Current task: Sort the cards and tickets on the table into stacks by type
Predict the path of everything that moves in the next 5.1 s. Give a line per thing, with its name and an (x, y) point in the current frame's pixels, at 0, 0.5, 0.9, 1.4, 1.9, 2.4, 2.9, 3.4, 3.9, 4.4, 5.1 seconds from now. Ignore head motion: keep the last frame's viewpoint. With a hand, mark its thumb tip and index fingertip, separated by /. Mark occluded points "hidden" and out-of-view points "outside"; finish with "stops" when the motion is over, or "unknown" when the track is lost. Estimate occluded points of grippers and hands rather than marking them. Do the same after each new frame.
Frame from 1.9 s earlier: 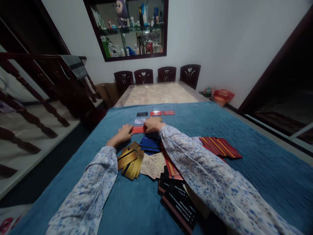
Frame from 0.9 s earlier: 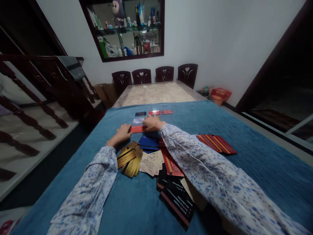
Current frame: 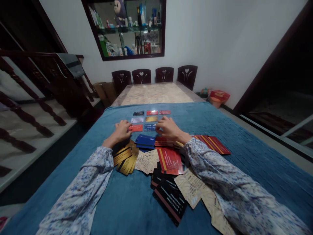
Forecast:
left hand: (131, 131)/(133, 128) (136, 138)/(139, 134) (140, 141)/(143, 140) (141, 143)/(143, 141) (141, 148)/(143, 142) (140, 146)/(143, 142) (139, 146)/(143, 144) (137, 141)/(141, 142) (138, 139)/(143, 138) (138, 138)/(142, 138) (138, 137)/(141, 135)
right hand: (157, 131)/(157, 132) (153, 139)/(152, 136) (148, 149)/(150, 141) (151, 148)/(151, 141) (152, 145)/(153, 143) (153, 141)/(154, 143) (155, 141)/(153, 142) (153, 137)/(152, 138) (153, 133)/(152, 134) (155, 134)/(151, 131) (157, 134)/(152, 129)

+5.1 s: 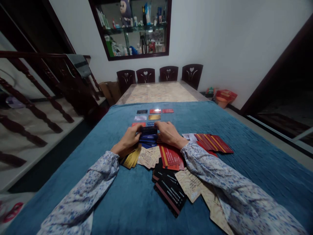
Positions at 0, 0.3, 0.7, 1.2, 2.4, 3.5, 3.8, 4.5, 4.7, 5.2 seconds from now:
blue card: (149, 131) (149, 130) (150, 128) (150, 127) (153, 123) (154, 122) (154, 123) stops
left hand: (140, 133)/(143, 132) (140, 133)/(143, 130) (140, 132)/(143, 125) (141, 133)/(144, 122) (146, 128)/(149, 123) (147, 129)/(149, 125) (146, 129)/(148, 127) (146, 129)/(149, 127) (145, 129)/(149, 126) (149, 130)/(152, 127)
right hand: (159, 132)/(155, 127) (159, 133)/(154, 126) (159, 131)/(155, 126) (159, 131)/(155, 125) (160, 128)/(160, 123) (160, 129)/(159, 125) (160, 129)/(159, 126) (160, 128)/(158, 125) (160, 128)/(159, 124) (167, 125)/(165, 125)

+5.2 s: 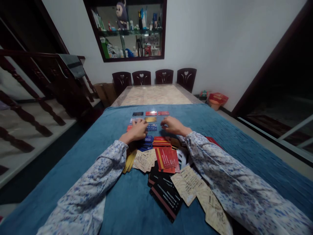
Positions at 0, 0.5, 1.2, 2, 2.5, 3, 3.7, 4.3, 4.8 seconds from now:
red card with gold stripe: (161, 139) (161, 139) (163, 139) (164, 140) (162, 136) (162, 135) (161, 134) (160, 130) (160, 128)
left hand: (145, 132)/(148, 129) (156, 141)/(157, 139) (159, 144)/(158, 145) (160, 140)/(159, 144) (154, 135)/(161, 134) (153, 135)/(158, 133) (154, 137)/(158, 133) (153, 135)/(157, 126) (152, 134)/(156, 123)
right hand: (163, 128)/(161, 127) (167, 141)/(167, 138) (167, 145)/(167, 143) (171, 139)/(168, 141) (169, 132)/(165, 131) (170, 133)/(166, 129) (171, 135)/(167, 131) (171, 132)/(166, 126) (170, 132)/(166, 125)

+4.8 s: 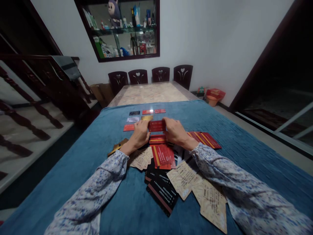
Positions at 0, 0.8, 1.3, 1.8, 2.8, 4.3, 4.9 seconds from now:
red card with gold stripe: (156, 126) (142, 125) (131, 125) (128, 126) (128, 127) stops
left hand: (148, 132)/(152, 122) (136, 132)/(140, 122) (126, 132)/(131, 124) (123, 131)/(128, 127) (124, 132)/(127, 131) (124, 133)/(126, 128) (117, 137)/(121, 133)
right hand: (167, 129)/(163, 123) (153, 129)/(150, 123) (140, 128)/(140, 124) (136, 128)/(137, 124) (137, 130)/(137, 127) (136, 132)/(138, 128) (132, 133)/(133, 135)

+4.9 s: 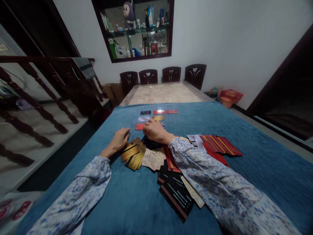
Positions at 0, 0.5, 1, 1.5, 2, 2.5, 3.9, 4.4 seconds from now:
gold card: (130, 151) (130, 151) (131, 151) (131, 151) (132, 149) (132, 146) (132, 146) (131, 143)
left hand: (129, 135)/(132, 131) (124, 143)/(128, 140) (125, 155)/(128, 152) (129, 161)/(131, 157) (129, 158)/(130, 160) (125, 154)/(129, 155) (126, 151)/(131, 149) (125, 149)/(128, 146)
right hand: (144, 132)/(144, 133) (141, 140)/(140, 140) (137, 153)/(135, 148) (138, 155)/(135, 151) (136, 153)/(137, 152) (136, 149)/(136, 149) (137, 147)/(136, 147) (139, 142)/(136, 143)

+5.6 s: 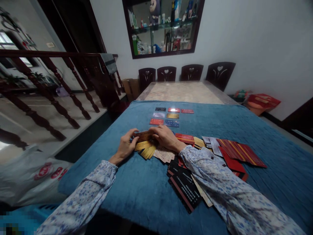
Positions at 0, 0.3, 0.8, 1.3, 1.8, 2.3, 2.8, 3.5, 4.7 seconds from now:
gold card: (144, 136) (144, 135) (144, 133) (146, 132) (148, 128) (159, 121) (166, 117) (172, 114) (172, 115)
left hand: (137, 137)/(139, 132) (139, 140)/(140, 133) (138, 138)/(139, 128) (139, 138)/(141, 127) (142, 134)/(144, 126) (152, 126)/(155, 120) (162, 122)/(163, 116) (166, 118)/(168, 114) (166, 118)/(167, 116)
right hand: (153, 135)/(148, 131) (153, 136)/(148, 130) (154, 136)/(148, 127) (154, 135)/(150, 125) (157, 132)/(154, 123) (166, 127)/(165, 121) (174, 121)/(172, 118) (178, 118)/(177, 116) (178, 118)/(177, 118)

